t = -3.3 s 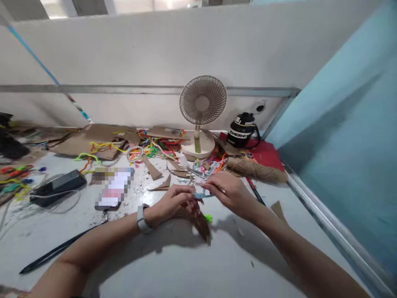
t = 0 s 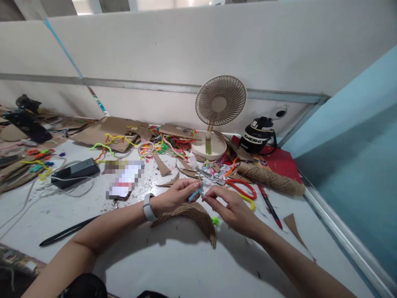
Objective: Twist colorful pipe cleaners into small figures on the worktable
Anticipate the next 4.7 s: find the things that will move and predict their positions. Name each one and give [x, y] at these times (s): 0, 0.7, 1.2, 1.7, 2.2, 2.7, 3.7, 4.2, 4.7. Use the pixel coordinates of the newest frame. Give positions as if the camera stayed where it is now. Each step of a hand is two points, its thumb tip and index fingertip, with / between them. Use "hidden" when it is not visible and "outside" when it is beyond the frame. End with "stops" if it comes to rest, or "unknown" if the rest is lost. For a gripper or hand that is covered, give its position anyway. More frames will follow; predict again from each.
light blue pipe cleaner: [196, 194] [196, 161] [198, 199] [209, 181] [206, 186] [206, 188] [204, 204] [206, 171] [199, 185]
left hand: [200, 183]/[194, 197] [181, 154]/[171, 170] [205, 191]/[196, 202] [197, 178]/[202, 188] [199, 184]/[201, 192] [201, 188]/[201, 194] [208, 202]/[203, 207] [201, 184]/[200, 187] [202, 190]/[206, 185]
right hand: [206, 197]/[208, 204] [226, 177]/[227, 181] [208, 189]/[203, 190] [221, 178]/[218, 179] [218, 183]/[214, 183] [216, 185]/[212, 185] [209, 191]/[206, 187] [204, 192]/[204, 199] [207, 195]/[204, 205]

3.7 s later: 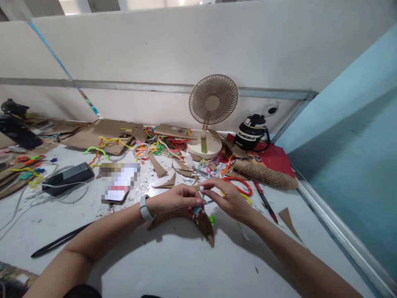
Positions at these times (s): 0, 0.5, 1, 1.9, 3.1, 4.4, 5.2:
light blue pipe cleaner: [200, 204] [201, 170] [194, 185] [194, 186] [189, 189] [199, 208] [191, 193]
left hand: [204, 201]/[200, 207] [197, 183]/[196, 187] [198, 190]/[202, 184] [198, 191]/[201, 185] [198, 182]/[198, 182] [202, 207]/[195, 210] [202, 188]/[198, 200]
right hand: [205, 191]/[201, 187] [200, 191]/[200, 199] [203, 194]/[200, 204] [205, 194]/[199, 200] [204, 187]/[201, 193] [204, 213]/[208, 217] [204, 193]/[200, 192]

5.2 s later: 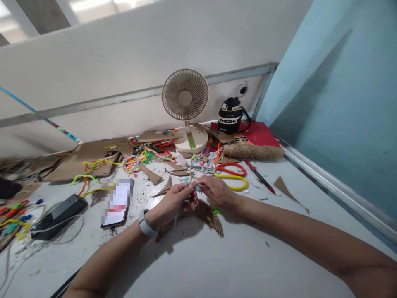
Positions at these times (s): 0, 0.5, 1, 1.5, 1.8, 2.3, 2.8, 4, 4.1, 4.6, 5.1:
light blue pipe cleaner: [187, 192] [196, 195] [192, 185] [193, 184] [192, 189] [186, 210] [184, 209] [184, 200] [185, 199] [193, 197] [196, 203]
left hand: [195, 184]/[196, 196] [198, 190]/[196, 202] [190, 180]/[192, 188] [194, 185]/[191, 181] [190, 182]/[188, 191] [190, 184]/[184, 195] [187, 182]/[185, 194] [188, 182]/[189, 184] [186, 180]/[188, 182] [188, 181]/[188, 184] [189, 183]/[191, 185]
right hand: [200, 187]/[197, 188] [203, 195]/[200, 198] [201, 180]/[202, 188] [195, 184]/[198, 185] [193, 186]/[196, 188] [194, 190]/[197, 193] [194, 188]/[196, 192] [194, 185]/[197, 187] [194, 185]/[197, 187] [196, 182]/[196, 184] [194, 186]/[193, 184]

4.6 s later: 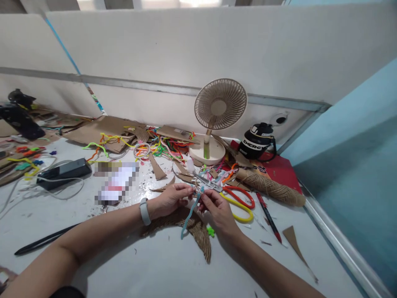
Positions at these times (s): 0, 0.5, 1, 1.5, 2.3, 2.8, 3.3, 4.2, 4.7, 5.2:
light blue pipe cleaner: [193, 208] [195, 216] [197, 223] [198, 223] [197, 222] [195, 219] [191, 221] [192, 222] [189, 221] [189, 218]
left hand: [194, 190]/[192, 193] [194, 193]/[195, 195] [194, 199]/[193, 201] [196, 199]/[195, 202] [199, 198]/[197, 202] [198, 195]/[196, 200] [200, 194]/[195, 200] [198, 196]/[196, 190] [197, 196]/[196, 190] [197, 198]/[197, 195]

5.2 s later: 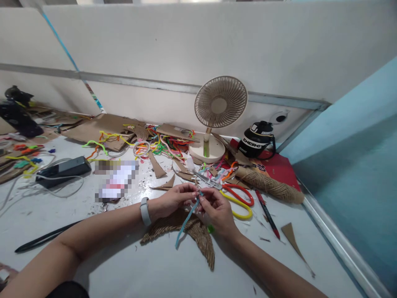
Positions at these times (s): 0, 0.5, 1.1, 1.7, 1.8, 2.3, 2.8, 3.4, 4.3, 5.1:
light blue pipe cleaner: [189, 215] [185, 208] [185, 211] [181, 220] [180, 220] [178, 220] [178, 220] [175, 219] [190, 199] [190, 198]
left hand: [197, 196]/[197, 193] [198, 193]/[197, 193] [198, 210]/[204, 191] [194, 213]/[196, 203] [193, 213]/[195, 203] [191, 212]/[194, 201] [191, 213]/[196, 202] [192, 219]/[195, 201] [190, 206]/[193, 197] [185, 198]/[186, 194]
right hand: [199, 197]/[200, 193] [208, 192]/[205, 201] [205, 196]/[206, 204] [201, 203]/[204, 210] [201, 204]/[205, 210] [203, 204]/[205, 210] [198, 203]/[199, 209] [197, 206]/[198, 210] [195, 202]/[195, 205] [196, 201]/[196, 205]

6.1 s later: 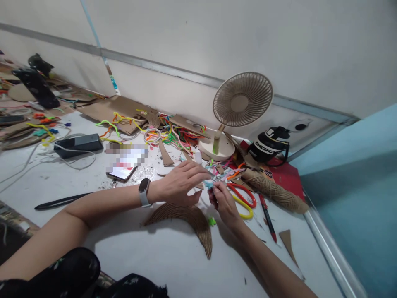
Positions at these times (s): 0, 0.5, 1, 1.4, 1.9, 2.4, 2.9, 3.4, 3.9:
light blue pipe cleaner: [208, 185] [206, 175] [202, 174] [212, 174] [205, 171] [202, 170] [204, 168] [186, 178] [193, 172]
left hand: [201, 192]/[211, 179] [205, 185]/[200, 193] [208, 189]/[201, 196] [209, 191]/[200, 197] [209, 192]/[202, 193] [208, 190]/[202, 188] [207, 187]/[202, 187] [206, 191]/[201, 187] [205, 194]/[203, 188]
right hand: [213, 187]/[212, 193] [207, 195]/[203, 197] [208, 196]/[205, 196] [209, 198]/[205, 198] [209, 194]/[206, 195] [207, 194]/[203, 194] [206, 195]/[201, 196] [205, 197]/[201, 197] [206, 199]/[203, 198]

